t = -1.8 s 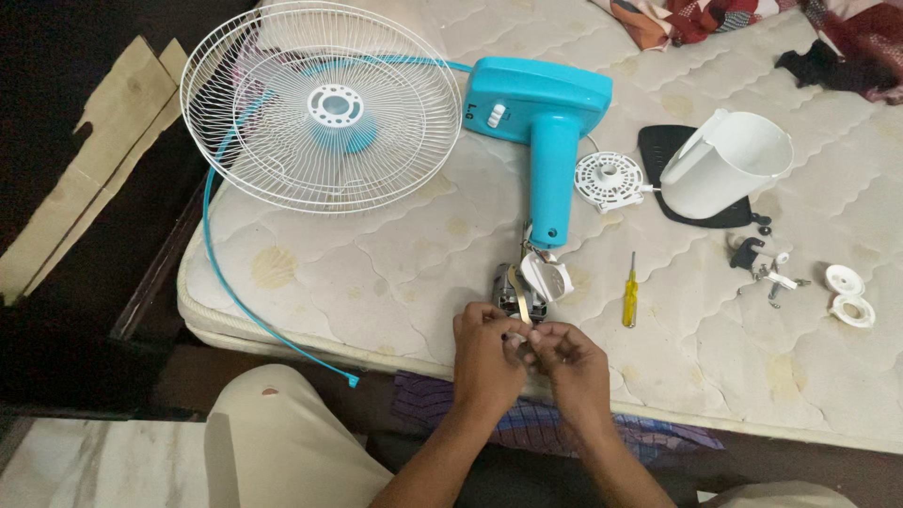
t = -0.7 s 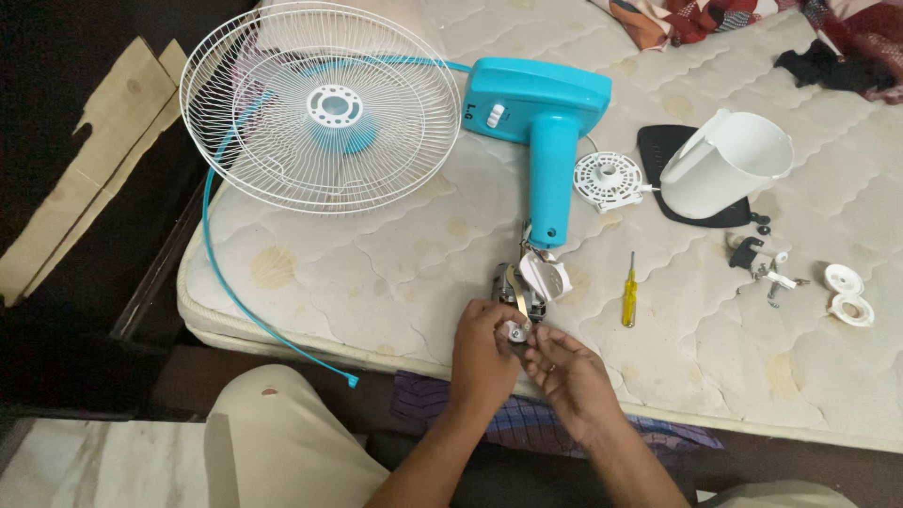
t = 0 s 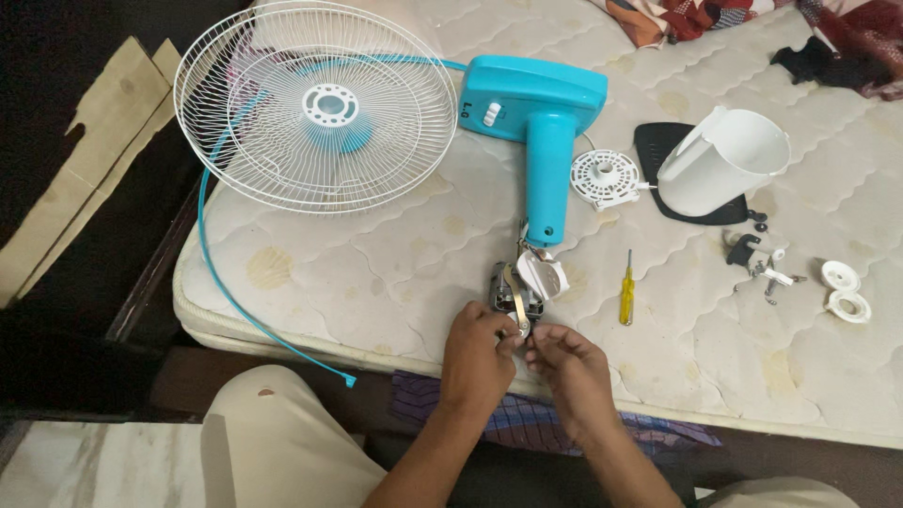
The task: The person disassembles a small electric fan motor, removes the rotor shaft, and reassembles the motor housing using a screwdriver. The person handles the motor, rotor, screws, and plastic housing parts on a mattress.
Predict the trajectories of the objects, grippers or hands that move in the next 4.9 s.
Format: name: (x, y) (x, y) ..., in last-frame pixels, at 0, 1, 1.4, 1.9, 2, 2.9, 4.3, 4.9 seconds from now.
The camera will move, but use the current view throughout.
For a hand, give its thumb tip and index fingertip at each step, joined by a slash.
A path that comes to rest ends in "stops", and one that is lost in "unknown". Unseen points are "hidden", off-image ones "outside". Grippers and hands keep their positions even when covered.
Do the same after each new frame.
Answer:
left hand: (513, 342)/(512, 333) (516, 339)/(513, 334) (516, 337)/(512, 330) (520, 333)/(516, 321) (522, 329)/(514, 318) (513, 325)/(512, 312) (510, 330)/(508, 312) (524, 334)/(521, 319)

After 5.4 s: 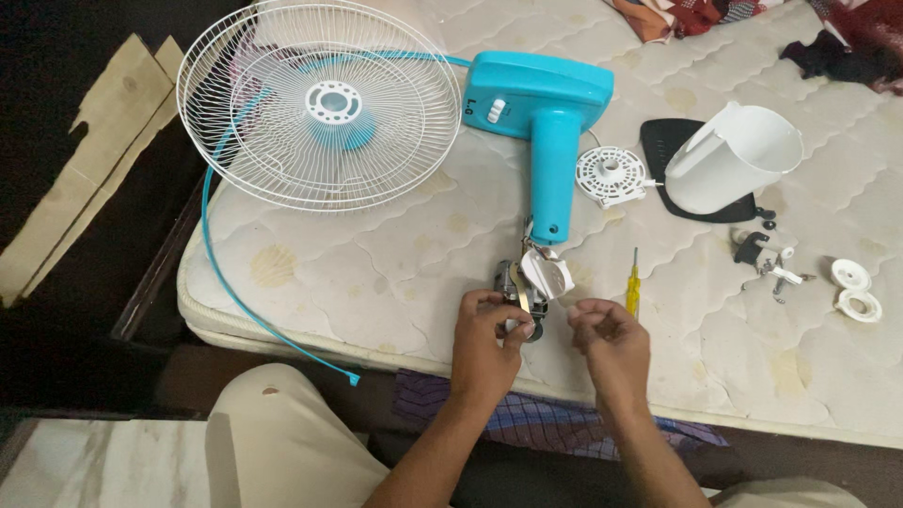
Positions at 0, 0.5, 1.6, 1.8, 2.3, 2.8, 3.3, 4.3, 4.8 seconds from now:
yellow screwdriver: (634, 286) (634, 286) (634, 286) (634, 286) (633, 295) (637, 321) (586, 323) (576, 319) (564, 313)
right hand: (573, 316)/(576, 309) (600, 311)/(605, 299) (538, 332)/(535, 320) (592, 315)/(596, 295) (602, 330)/(623, 301) (656, 310)/(651, 306) (589, 320)/(593, 307) (574, 326)/(586, 280) (567, 319)/(571, 279)

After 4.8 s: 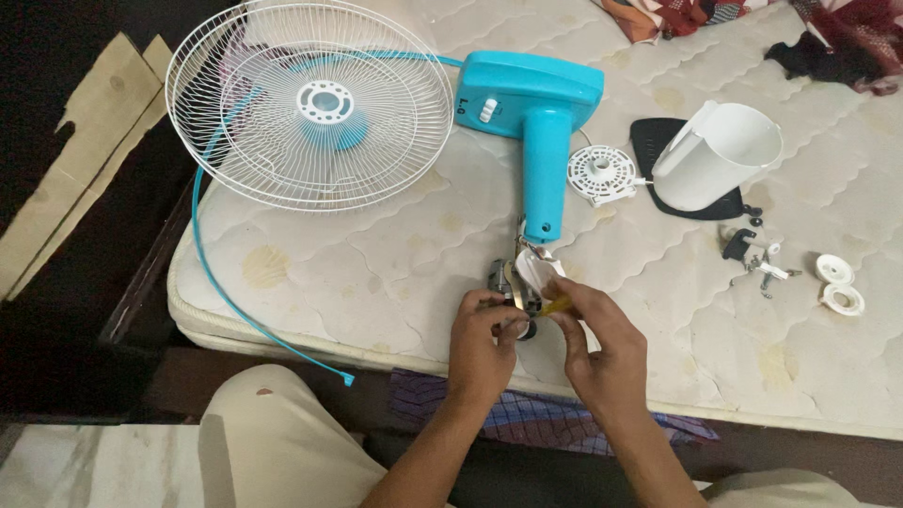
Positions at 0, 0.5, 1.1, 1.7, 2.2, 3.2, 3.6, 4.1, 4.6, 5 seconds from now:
yellow screwdriver: (553, 306) (553, 306) (552, 308) (552, 311) (553, 312) (557, 312) (558, 319) (553, 320) (550, 325) (545, 323)
right hand: (557, 315)/(560, 274) (550, 316)/(559, 281) (549, 315)/(559, 272) (549, 316)/(559, 288) (553, 318)/(564, 291) (547, 321)/(565, 281) (544, 321)/(562, 302) (551, 327)/(560, 303) (558, 331)/(562, 293) (550, 324)/(562, 310)

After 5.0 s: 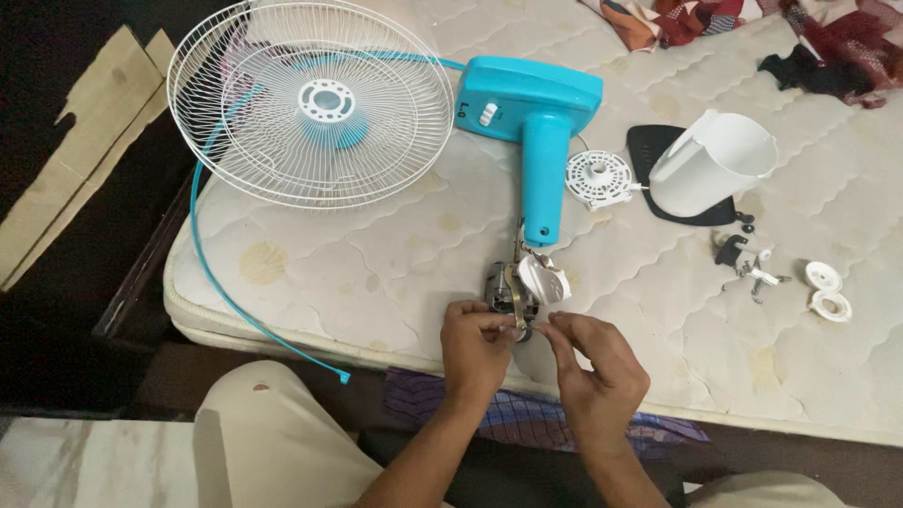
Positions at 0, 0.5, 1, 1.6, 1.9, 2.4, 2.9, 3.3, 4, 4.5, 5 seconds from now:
yellow screwdriver: (545, 326) (546, 329) (545, 332) (568, 336) (553, 342) (543, 345) (552, 344) (547, 345) (558, 353) (552, 349) (549, 343)
right hand: (549, 328)/(561, 314) (561, 331)/(552, 321) (556, 334)/(558, 316) (549, 336)/(577, 323) (549, 360)/(554, 335) (561, 364)/(552, 346) (549, 340)/(561, 343) (568, 378)/(558, 359) (541, 361)/(565, 347) (556, 347)/(565, 364) (555, 362)/(560, 354)

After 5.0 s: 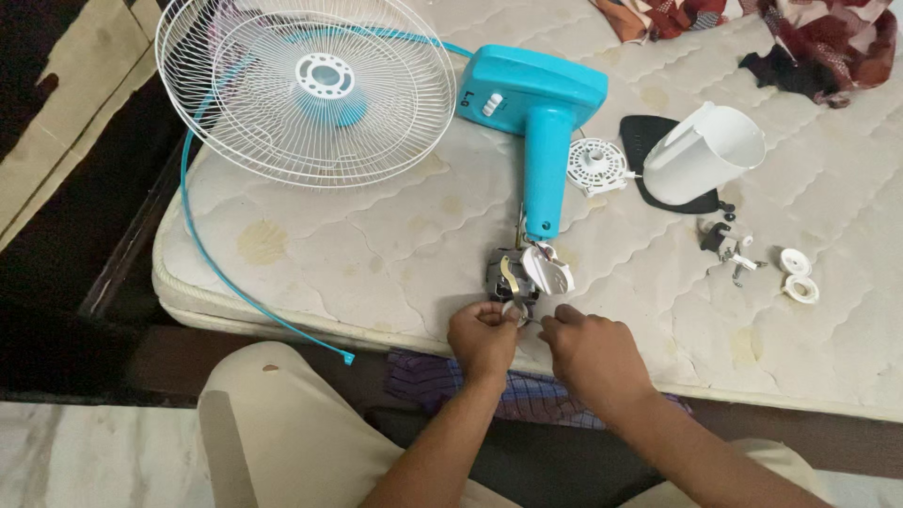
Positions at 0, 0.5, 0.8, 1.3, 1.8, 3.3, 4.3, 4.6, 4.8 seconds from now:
yellow screwdriver: (543, 325) (542, 328) (536, 328) (541, 325) (538, 327) (555, 336) (549, 340) stops
left hand: (516, 312)/(509, 315) (514, 315)/(509, 311) (513, 310)/(507, 312) (517, 311)/(510, 309) (515, 314)/(510, 312) (512, 286)/(499, 283) (531, 326)/(524, 315) (513, 290)/(499, 294) (504, 281)/(487, 278)
right hand: (550, 342)/(553, 335) (541, 327)/(550, 330) (541, 332)/(551, 346) (561, 344)/(556, 338) (540, 328)/(554, 330) (556, 338)/(550, 349) (544, 344)/(547, 352) stops

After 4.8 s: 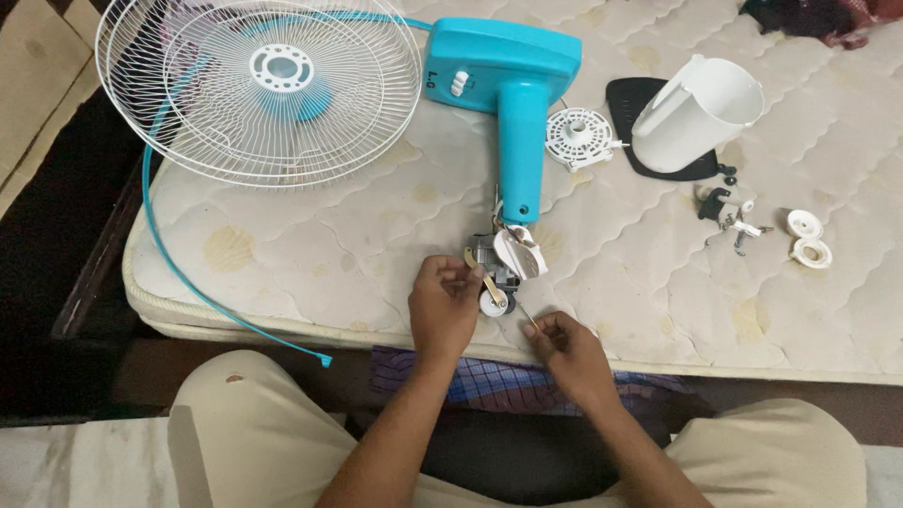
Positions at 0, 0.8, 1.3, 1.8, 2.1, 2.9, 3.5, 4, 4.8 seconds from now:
fan motor with white bracket: (495, 267) (495, 268) (493, 265) (492, 263) (482, 254) (467, 248) (454, 244) stops
yellow screwdriver: (535, 326) (536, 326) (536, 323) (536, 323) (534, 322) (529, 323) (527, 328) (652, 271) (726, 228)
brass link arm: (485, 279) (485, 276) (479, 269) (475, 277) (457, 260) hidden hidden hidden hidden
left hand: (480, 266)/(463, 263) (480, 265)/(465, 252) (510, 280)/(462, 257) (512, 298)/(479, 276) (494, 277)/(477, 270) (449, 257)/(459, 267) (461, 282)/(442, 263) (463, 280)/(451, 274) (463, 285)/(441, 263)
right hand: (527, 330)/(536, 337) (526, 331)/(535, 338) (530, 326)/(533, 335) (530, 328)/(534, 333) (529, 327)/(531, 333) (524, 328)/(529, 334) (514, 338)/(524, 328) (633, 265)/(633, 269) (698, 214)/(699, 220)

